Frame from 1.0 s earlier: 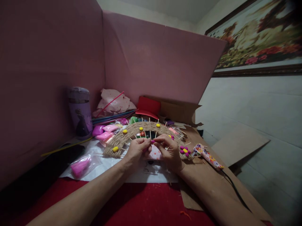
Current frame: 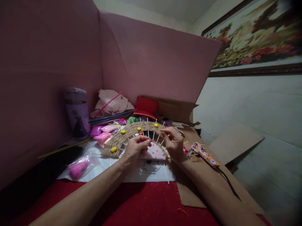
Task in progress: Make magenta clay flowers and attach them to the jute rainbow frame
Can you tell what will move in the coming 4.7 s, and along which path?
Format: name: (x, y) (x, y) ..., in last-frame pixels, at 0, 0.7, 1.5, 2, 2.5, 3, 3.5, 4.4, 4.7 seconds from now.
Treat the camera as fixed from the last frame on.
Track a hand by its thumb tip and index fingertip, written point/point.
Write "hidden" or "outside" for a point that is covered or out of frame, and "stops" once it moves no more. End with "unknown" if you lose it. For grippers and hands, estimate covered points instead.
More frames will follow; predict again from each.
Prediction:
small magenta clay petal: (151, 141) (164, 134) (164, 130) (164, 131) (166, 132) (165, 132) hidden hidden hidden
left hand: (153, 140)/(150, 141) (165, 136)/(165, 136) (165, 130)/(168, 130) (166, 131)/(168, 131) (166, 132)/(167, 130) (164, 131)/(167, 134) (162, 131)/(168, 132) (164, 135)/(167, 136) (164, 136)/(166, 137)
right hand: (162, 132)/(160, 132) (178, 130)/(176, 135) (175, 131)/(174, 136) stops

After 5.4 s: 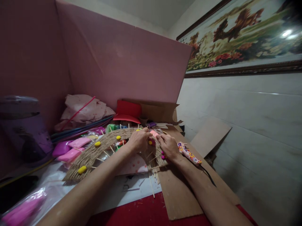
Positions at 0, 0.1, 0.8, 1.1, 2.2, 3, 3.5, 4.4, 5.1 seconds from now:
left hand: (148, 139)/(152, 138) (148, 139)/(152, 139) (148, 140)/(153, 141) (146, 138)/(147, 140) (147, 141)/(150, 142) (145, 139)/(148, 140) (145, 140)/(148, 140) (147, 141)/(150, 143) (147, 129)/(148, 134)
right hand: (158, 135)/(157, 139) (157, 135)/(157, 140) (157, 136)/(156, 139) (158, 137)/(156, 139) (157, 142)/(150, 141) (157, 142)/(148, 139) (157, 141)/(149, 139) (156, 141)/(149, 141) (163, 138)/(155, 133)

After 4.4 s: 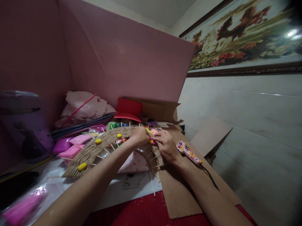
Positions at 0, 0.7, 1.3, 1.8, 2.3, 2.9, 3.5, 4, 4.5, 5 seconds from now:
small magenta clay petal: hidden hidden hidden hidden hidden hidden hidden hidden (139, 158) (136, 164)
magenta clay lump: hidden hidden hidden (136, 159) (132, 162) (130, 161) (131, 163) (128, 163) hidden hidden
left hand: (148, 139)/(150, 141) (148, 128)/(149, 132) (147, 156)/(147, 145) (137, 161)/(138, 158) (137, 163)/(136, 160) (135, 161)/(133, 158) (137, 162)/(137, 158) (138, 165)/(135, 162) (133, 156)/(134, 157) (136, 159)/(133, 168)
right hand: (157, 140)/(150, 140) (165, 136)/(157, 131) (141, 159)/(137, 155) (138, 164)/(135, 161) (138, 165)/(136, 165) (137, 164)/(136, 160) (138, 165)/(136, 165) (135, 169)/(135, 169) (140, 160)/(139, 158) (138, 164)/(137, 164)

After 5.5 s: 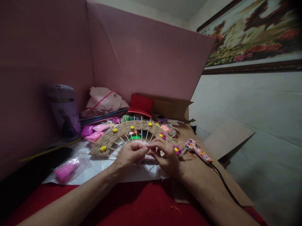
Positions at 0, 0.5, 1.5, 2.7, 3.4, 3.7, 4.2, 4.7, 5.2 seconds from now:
small magenta clay petal: (149, 149) (147, 149) (148, 150) (149, 148) (149, 150) (149, 149) (148, 149) (148, 149) (152, 158)
left hand: (150, 147)/(145, 156) (148, 145)/(144, 157) (148, 145)/(145, 155) (149, 146)/(146, 156) (149, 147)/(144, 158) (149, 147)/(144, 158) (147, 145)/(144, 157) (148, 145)/(144, 156) (152, 155)/(152, 159)
right hand: (149, 152)/(146, 149) (150, 150)/(148, 150) (149, 151)/(147, 150) (150, 152)/(148, 149) (150, 151)/(148, 152) (150, 152)/(149, 150) (150, 152)/(149, 150) (150, 151)/(148, 151) (141, 180)/(137, 152)

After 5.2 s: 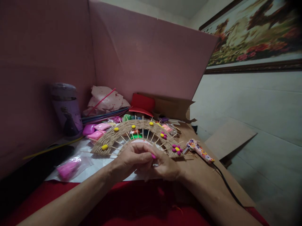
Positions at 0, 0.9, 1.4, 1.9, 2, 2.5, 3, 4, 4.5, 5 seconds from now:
small magenta clay petal: (154, 156) (150, 149) (149, 149) (149, 149) (150, 148) (148, 150) (149, 149) (149, 147) stops
left hand: (154, 154)/(154, 158) (150, 145)/(150, 150) (151, 146)/(147, 153) (150, 143)/(147, 155) (150, 145)/(146, 155) (150, 144)/(146, 154) (150, 143)/(144, 155) (149, 144)/(146, 153) stops
right hand: (143, 179)/(138, 151) (153, 149)/(149, 147) stops

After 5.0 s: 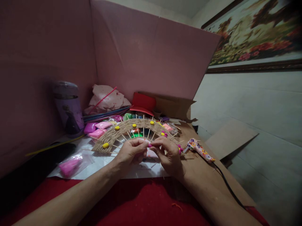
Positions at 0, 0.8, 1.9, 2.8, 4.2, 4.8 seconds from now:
small magenta clay petal: (150, 145) (159, 137) (159, 131) stops
left hand: (150, 142)/(148, 150) (159, 138)/(158, 138) (160, 129)/(160, 130) (158, 129)/(160, 132) stops
right hand: (152, 148)/(150, 147) (176, 124)/(174, 129) (172, 127)/(171, 132) stops

